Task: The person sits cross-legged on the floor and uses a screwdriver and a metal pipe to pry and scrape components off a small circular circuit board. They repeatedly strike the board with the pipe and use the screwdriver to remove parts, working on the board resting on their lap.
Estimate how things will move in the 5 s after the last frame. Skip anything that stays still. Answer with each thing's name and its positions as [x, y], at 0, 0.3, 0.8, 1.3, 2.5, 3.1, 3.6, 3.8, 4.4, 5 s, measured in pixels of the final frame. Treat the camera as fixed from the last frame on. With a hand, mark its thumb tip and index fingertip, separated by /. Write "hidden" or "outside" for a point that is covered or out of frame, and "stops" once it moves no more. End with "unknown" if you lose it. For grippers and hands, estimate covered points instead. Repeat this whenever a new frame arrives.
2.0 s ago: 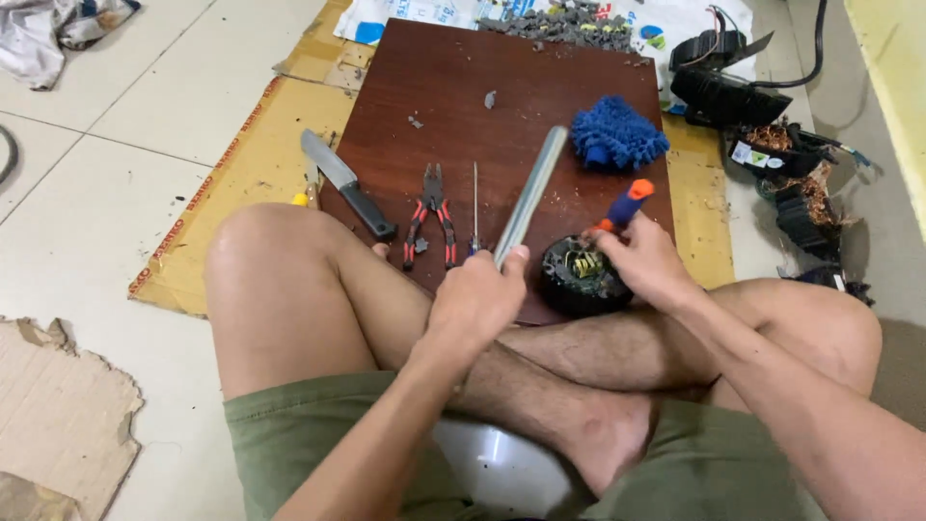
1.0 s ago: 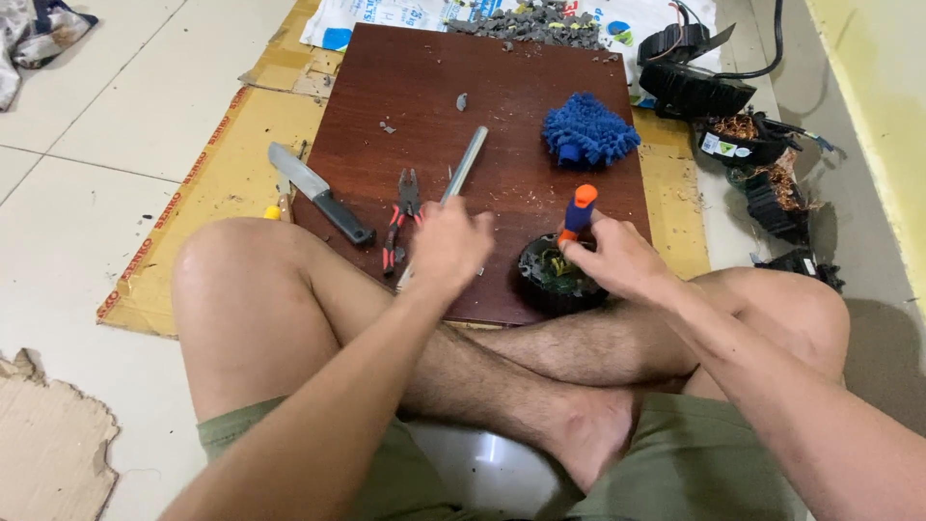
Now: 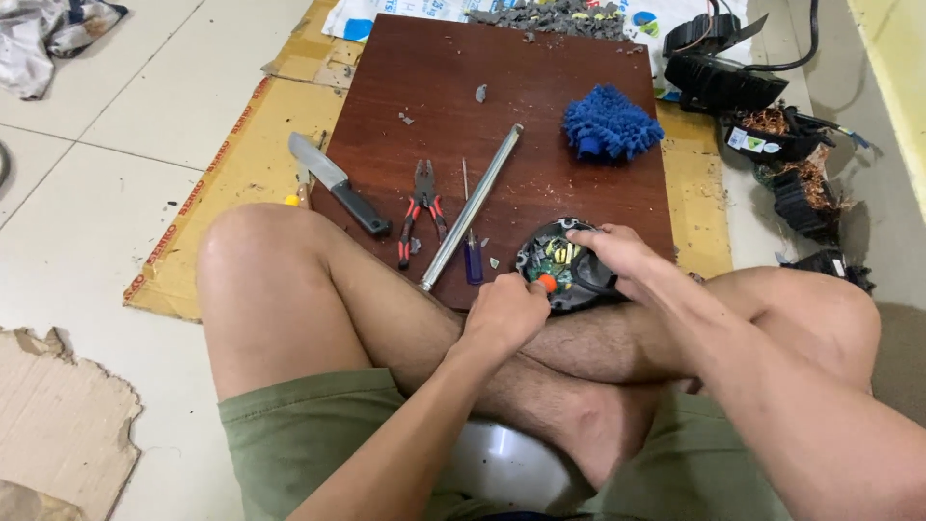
orange and blue screwdriver: [546, 284] [539, 274] [539, 280] [546, 282] [541, 278] [537, 265] [534, 255] [427, 196] [374, 221] [374, 221]
long purple-handled screwdriver: [470, 229] [470, 229] [470, 229] [470, 229] [470, 229] [470, 229] [470, 229] [470, 229] [511, 202] [602, 227]
left hand: [536, 286]/[529, 299] [540, 277]/[534, 280] [541, 283]/[534, 280] [548, 289]/[544, 286] [542, 285]/[539, 278] [540, 282]/[537, 269] [529, 261]/[529, 259] [433, 209]/[420, 198] [485, 244]/[480, 246] [499, 244]/[499, 263]
right hand: [550, 237]/[569, 241] [550, 236]/[569, 235] [545, 234]/[559, 226] [546, 237]/[564, 233] [553, 236]/[567, 232] [551, 241]/[567, 234] [567, 242]/[587, 235] [571, 237]/[584, 232] [584, 226]/[586, 232] [588, 227]/[592, 234]

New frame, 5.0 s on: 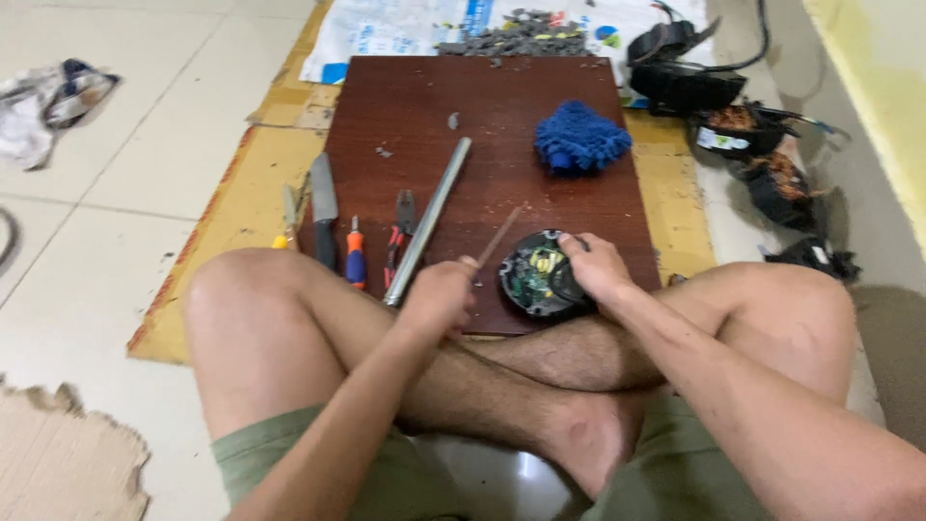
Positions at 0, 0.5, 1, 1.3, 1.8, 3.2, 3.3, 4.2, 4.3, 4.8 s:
long purple-handled screwdriver: [488, 253] [471, 320] [472, 321] [480, 312] [504, 299] [490, 314] [486, 312] [489, 335] [488, 344] [491, 322]
left hand: [469, 264]/[473, 282] [474, 330]/[483, 318] [478, 337]/[482, 319] [479, 333]/[487, 314] [501, 324]/[508, 316] [488, 333]/[501, 322] [486, 329]/[500, 314] [496, 322]/[511, 316] [503, 326]/[513, 334] [494, 321]/[501, 326]
right hand: [559, 239]/[566, 244] [541, 242]/[550, 241] [541, 242]/[548, 242] [541, 245]/[545, 244] [567, 238]/[564, 231] [554, 247]/[543, 234] [549, 248]/[538, 232] [560, 252]/[538, 232] stops

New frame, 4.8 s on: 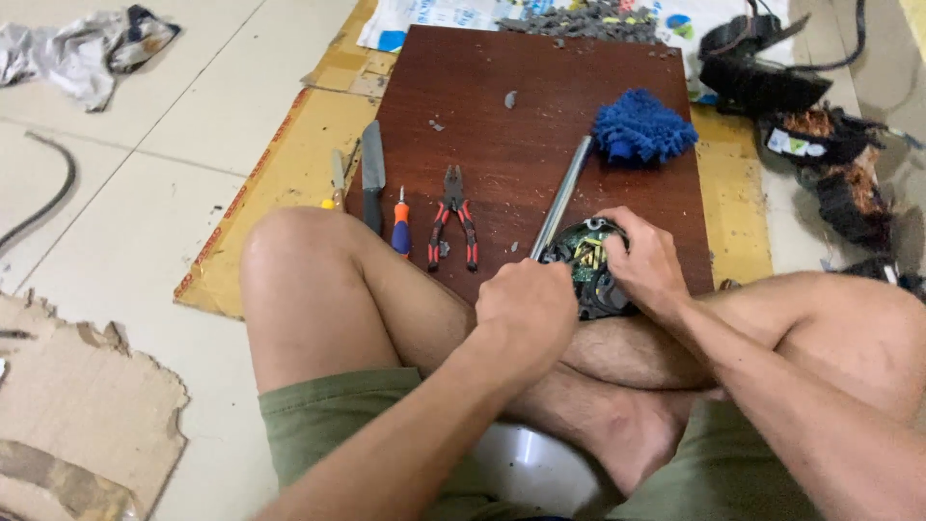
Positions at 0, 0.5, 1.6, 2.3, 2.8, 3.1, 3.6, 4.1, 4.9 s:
long purple-handled screwdriver: [562, 294] [564, 275] [567, 285] [563, 283] [560, 279] [539, 262] [529, 280] [528, 294] [563, 297]
round black housing with circuit board: [593, 266] [592, 260] [593, 253] [590, 256] [594, 241] [594, 263] [570, 114] [585, 101] [614, 260]
left hand: [547, 298]/[551, 305] [559, 296]/[565, 277] [553, 309]/[561, 292] [551, 301]/[560, 285] [554, 296]/[560, 281] [534, 280]/[535, 269] [518, 270]/[536, 258] [522, 276]/[539, 264] [558, 313]/[567, 297]
right hand: [615, 238]/[593, 218] [616, 229]/[602, 215] [621, 224]/[628, 226] [601, 224]/[608, 225] [612, 224]/[658, 207] [610, 232]/[621, 245] [579, 130]/[592, 96] [593, 114]/[612, 83] [637, 234]/[638, 224]

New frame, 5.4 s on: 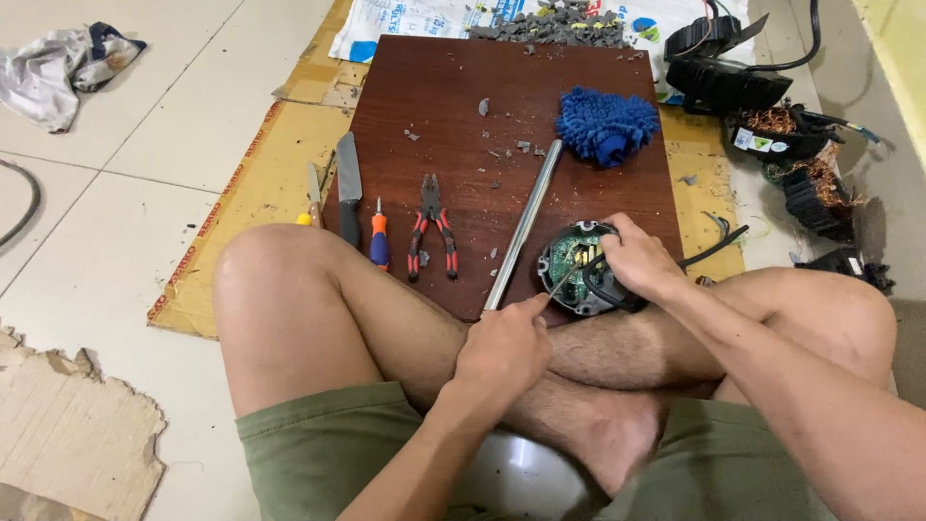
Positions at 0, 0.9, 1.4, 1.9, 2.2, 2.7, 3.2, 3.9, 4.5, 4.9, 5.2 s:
long purple-handled screwdriver: [551, 295] [520, 281] [545, 296] [528, 302] [531, 300] [533, 297] [542, 280] [535, 314] [533, 311] [529, 322] [526, 324]
round black housing with circuit board: [584, 268] [585, 267] [584, 273] [575, 273] [579, 274] [585, 272] [582, 281] stops
left hand: [536, 319]/[547, 301] [517, 296]/[525, 283] [525, 304]/[543, 303] [508, 311]/[527, 313] [513, 314]/[529, 313] [515, 309]/[530, 304] [526, 294]/[539, 285] [532, 331]/[532, 310] [524, 324]/[531, 314] [522, 341]/[529, 317] [516, 339]/[530, 321]
right hand: [602, 239]/[593, 230] [603, 237]/[590, 233] [599, 236]/[597, 246] [577, 267]/[587, 277] [580, 271]/[597, 272] [595, 279]/[604, 268] [603, 275]/[613, 277] [603, 274]/[595, 247] stops

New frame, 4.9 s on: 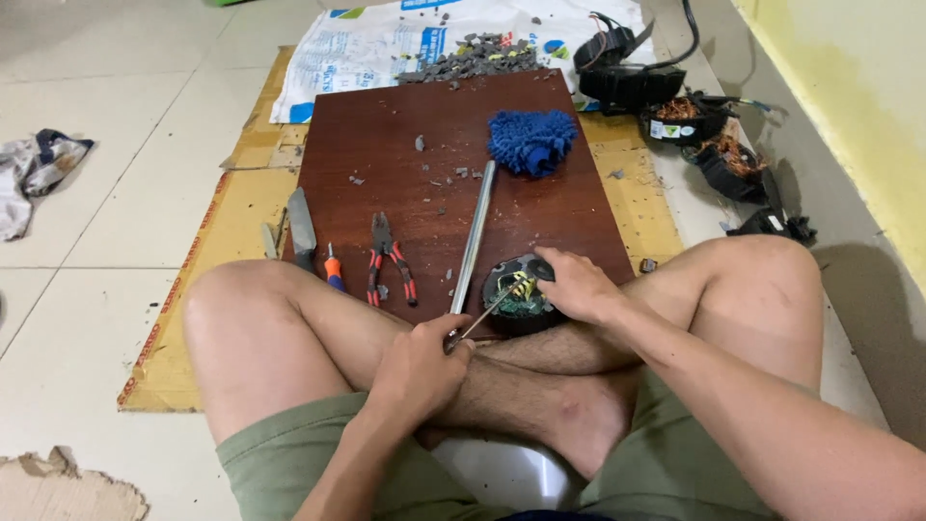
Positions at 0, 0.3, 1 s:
left hand: [465, 347]/[472, 325] [459, 346]/[473, 328] [459, 366]/[473, 337]
right hand: [541, 281]/[537, 250] [539, 281]/[535, 250] [515, 259]/[549, 252]

